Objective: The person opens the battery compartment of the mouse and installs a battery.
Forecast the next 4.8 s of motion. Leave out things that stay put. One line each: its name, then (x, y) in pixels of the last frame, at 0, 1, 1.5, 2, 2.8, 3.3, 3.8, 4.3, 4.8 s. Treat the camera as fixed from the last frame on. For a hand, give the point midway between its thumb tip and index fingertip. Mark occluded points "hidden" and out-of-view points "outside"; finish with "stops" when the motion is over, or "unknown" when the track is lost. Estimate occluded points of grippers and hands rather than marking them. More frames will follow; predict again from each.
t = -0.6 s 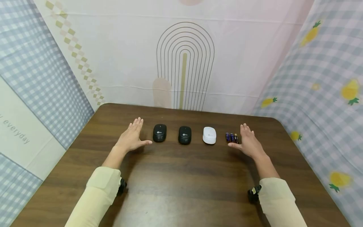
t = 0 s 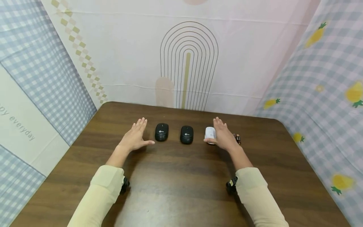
black wireless mouse: (162, 132) (162, 132) (162, 132) (161, 133) (161, 132) (162, 131) (164, 129) (173, 131) (183, 138)
left hand: (152, 131) (157, 132) (161, 133) (161, 134) (161, 133) (162, 130) (163, 128) (171, 128) (181, 132)
right hand: (211, 130) (166, 134) (164, 135) (164, 135) (165, 133) (165, 130) (168, 127) (176, 127) (187, 130)

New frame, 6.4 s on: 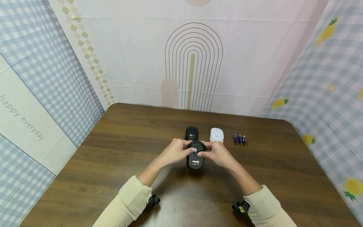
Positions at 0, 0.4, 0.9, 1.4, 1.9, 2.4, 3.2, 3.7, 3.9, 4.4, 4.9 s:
black wireless mouse: (196, 155) (195, 155) (195, 153) (195, 154) (196, 155) (194, 155) (195, 156) (193, 156) (191, 155) (189, 157) (181, 158)
black battery cover: (198, 146) (198, 146) (198, 144) (197, 143) (198, 143) (197, 141) (197, 140) (195, 138) (193, 136) (189, 124) (176, 123)
left hand: (196, 145) (197, 146) (196, 144) (196, 146) (196, 148) (194, 147) (195, 148) (192, 149) (192, 148) (190, 148) (181, 149)
right hand: (198, 149) (198, 149) (198, 147) (198, 148) (198, 149) (198, 146) (199, 146) (197, 144) (196, 142) (191, 131) (177, 129)

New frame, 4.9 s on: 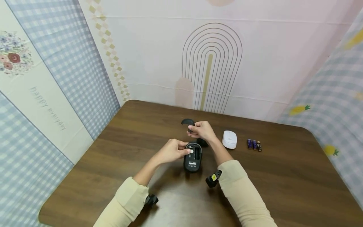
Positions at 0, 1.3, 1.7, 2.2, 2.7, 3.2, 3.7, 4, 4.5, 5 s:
black wireless mouse: (193, 158) (184, 158) (185, 158) (185, 158) (192, 157) (201, 159) stops
black battery cover: (189, 122) (181, 134) stops
left hand: (193, 148) (184, 149) (184, 149) (184, 149) (191, 148) (200, 149) stops
right hand: (190, 129) (184, 138) (184, 138) (184, 139) (193, 134) (220, 135) (250, 140) (251, 140) (249, 141) (247, 142)

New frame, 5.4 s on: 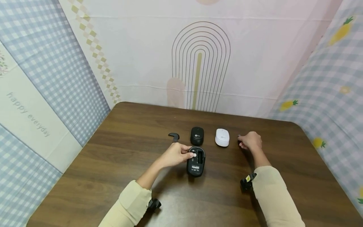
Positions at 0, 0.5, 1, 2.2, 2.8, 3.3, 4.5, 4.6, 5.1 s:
purple AA battery: (239, 139) (233, 137) (219, 141) (202, 154) (202, 155) (201, 157) (202, 157) (201, 157) (199, 155)
right hand: (241, 141) (234, 138) (219, 141) (205, 154) (205, 155) (205, 157) (204, 149) (203, 148) (201, 147)

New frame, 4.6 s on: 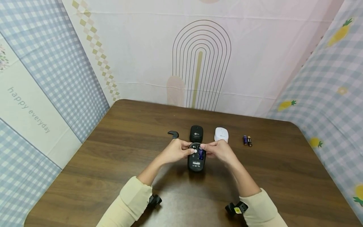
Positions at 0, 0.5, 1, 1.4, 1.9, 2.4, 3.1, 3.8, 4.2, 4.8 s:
black wireless mouse: (196, 158) (195, 156) (195, 156) (196, 157) (197, 157) (197, 158) (195, 157) (172, 135) (165, 129) (161, 130)
purple AA battery: (201, 154) (200, 153) (201, 153) (200, 154) (201, 154) (201, 154) (199, 153) (176, 131) (169, 125) (164, 126)
left hand: (196, 148) (195, 147) (196, 147) (196, 147) (197, 148) (197, 148) (194, 148) (170, 128) (164, 121) (159, 122)

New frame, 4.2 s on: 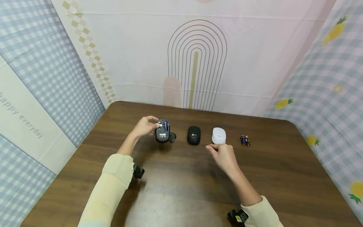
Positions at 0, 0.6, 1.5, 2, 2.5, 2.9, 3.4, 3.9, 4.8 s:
black wireless mouse: (162, 131) (157, 132) stops
purple AA battery: (166, 127) (161, 128) (159, 130) stops
left hand: (161, 123) (156, 123) (155, 125) (159, 121) (188, 131) (193, 135) (192, 134) (194, 131) (198, 131)
right hand: (208, 147) (208, 148) (208, 148) (204, 137) (198, 137) (197, 136) (197, 136) (200, 134) (207, 132)

